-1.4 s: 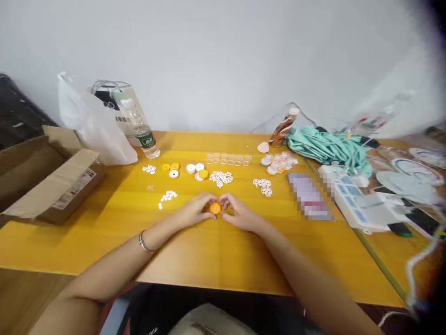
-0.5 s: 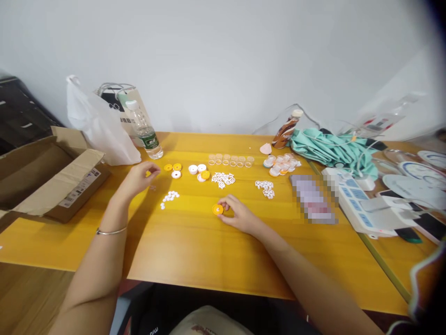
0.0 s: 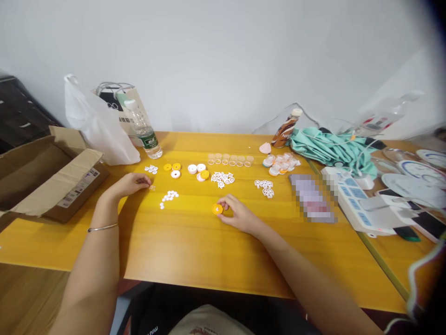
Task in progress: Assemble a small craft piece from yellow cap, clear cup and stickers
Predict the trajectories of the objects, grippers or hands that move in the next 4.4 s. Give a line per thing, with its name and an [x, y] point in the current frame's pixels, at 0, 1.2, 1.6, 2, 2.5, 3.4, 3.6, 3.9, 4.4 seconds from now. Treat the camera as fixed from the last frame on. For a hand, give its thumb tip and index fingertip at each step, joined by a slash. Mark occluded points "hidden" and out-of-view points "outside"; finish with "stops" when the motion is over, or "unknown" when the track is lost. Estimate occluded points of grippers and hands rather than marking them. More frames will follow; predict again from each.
left hand: [152, 185]/[151, 185] [216, 213]/[216, 214] [215, 208]/[215, 209] [215, 207]/[215, 208] [211, 205]/[214, 205] [212, 212]/[216, 209] stops

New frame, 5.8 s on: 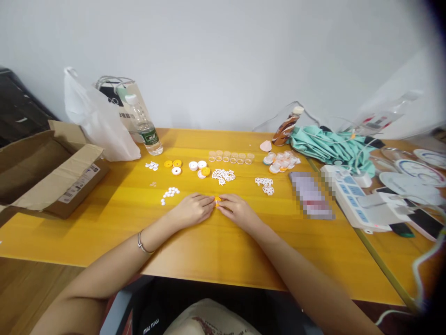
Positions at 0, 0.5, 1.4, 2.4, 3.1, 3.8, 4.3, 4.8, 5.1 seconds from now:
small white gear: [163, 203] [163, 203] hidden hidden hidden [213, 201] stops
left hand: [212, 209]/[216, 205] [210, 208]/[217, 199] [168, 203]/[165, 203] [200, 200]/[201, 202] [211, 205]/[213, 205] [203, 197]/[208, 195] [178, 197]/[180, 196] [176, 196]/[177, 198] [180, 196]/[182, 200]
right hand: [219, 207]/[215, 206] [220, 206]/[216, 196] [219, 207]/[214, 199] [218, 207]/[213, 199] [216, 207]/[213, 198] [217, 207]/[213, 199] [217, 209]/[214, 197] [216, 209]/[214, 195] [229, 192]/[226, 188]

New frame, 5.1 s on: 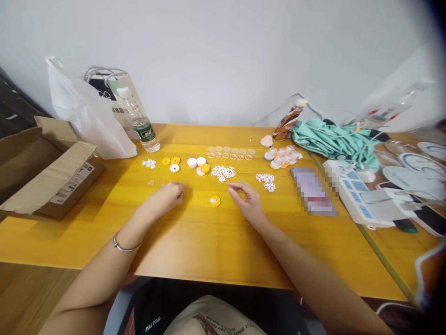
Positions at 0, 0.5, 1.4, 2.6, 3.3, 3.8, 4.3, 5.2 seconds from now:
left hand: [178, 194]/[181, 198] [215, 204]/[216, 203] [213, 207]/[217, 203] [214, 207]/[217, 205] [214, 206]/[217, 202] [214, 203]/[216, 204] [212, 205]/[214, 203] [211, 202]/[212, 203]
right hand: [229, 190]/[227, 186] [219, 204]/[214, 203] [224, 201]/[218, 201] [224, 203]/[217, 203] [220, 207]/[217, 203] [218, 208]/[215, 206] stops

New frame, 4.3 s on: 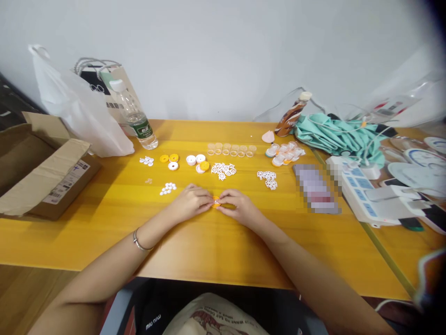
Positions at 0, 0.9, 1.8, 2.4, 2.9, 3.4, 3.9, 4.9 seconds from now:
left hand: [212, 204]/[214, 202] [211, 201]/[212, 202] [213, 206]/[215, 201] [213, 202]/[213, 203] [212, 204]/[212, 203] [211, 207]/[213, 206] [215, 204]/[215, 202] [195, 176]/[196, 176]
right hand: [219, 206]/[216, 205] [219, 206]/[216, 205] [219, 206]/[215, 203] [218, 206]/[214, 203] [217, 206]/[215, 203] [218, 207]/[215, 202] [218, 206]/[215, 200] [215, 205]/[216, 193]

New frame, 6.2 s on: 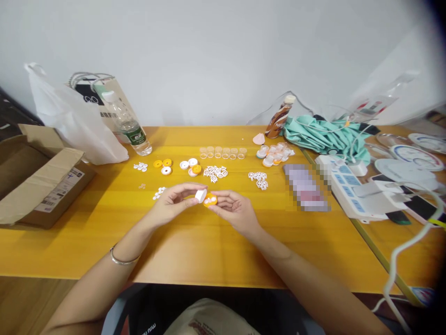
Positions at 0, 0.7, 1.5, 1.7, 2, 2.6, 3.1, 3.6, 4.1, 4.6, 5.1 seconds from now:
white round cap: [201, 195] [205, 200] [207, 205] [207, 205] [203, 203] [205, 201] [206, 204] [206, 211] stops
left hand: [198, 200]/[204, 188] [202, 208]/[210, 195] [202, 212]/[213, 199] [202, 212]/[213, 199] [205, 210]/[213, 198] [206, 208]/[207, 196] [205, 210]/[208, 196] [207, 222]/[213, 202] [200, 187]/[205, 185] [213, 178]/[216, 179] [213, 181]/[216, 183]
right hand: [210, 208]/[210, 195] [208, 211]/[208, 195] [211, 210]/[208, 198] [210, 211]/[208, 199] [208, 206]/[205, 197] [210, 202]/[213, 197] [251, 178]/[252, 173] [253, 175]/[251, 176] [216, 194]/[221, 193] stops

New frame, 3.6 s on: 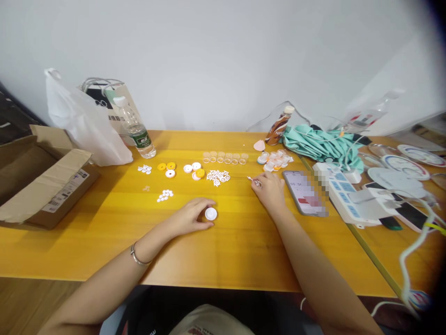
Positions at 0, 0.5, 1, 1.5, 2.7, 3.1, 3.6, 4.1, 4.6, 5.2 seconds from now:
white patterned disc: hidden [219, 196] [220, 197] [220, 198] [219, 200] [219, 200] [217, 202] [218, 202] [219, 206] [220, 200]
left hand: [212, 225]/[217, 205] [205, 191]/[209, 189] [216, 182]/[219, 183] [217, 185]/[221, 187] [212, 206]/[219, 200] [211, 206]/[221, 201] [213, 207]/[220, 197] [213, 207]/[220, 197] [215, 211]/[222, 197] [214, 204]/[217, 198]
right hand: [255, 180]/[253, 181] [220, 198]/[224, 197] [222, 196]/[226, 195] [222, 196]/[226, 195] [223, 200]/[217, 195] [222, 200]/[218, 196] [222, 201]/[221, 198] [222, 202]/[220, 197] [220, 206]/[225, 195] [219, 204]/[218, 199]

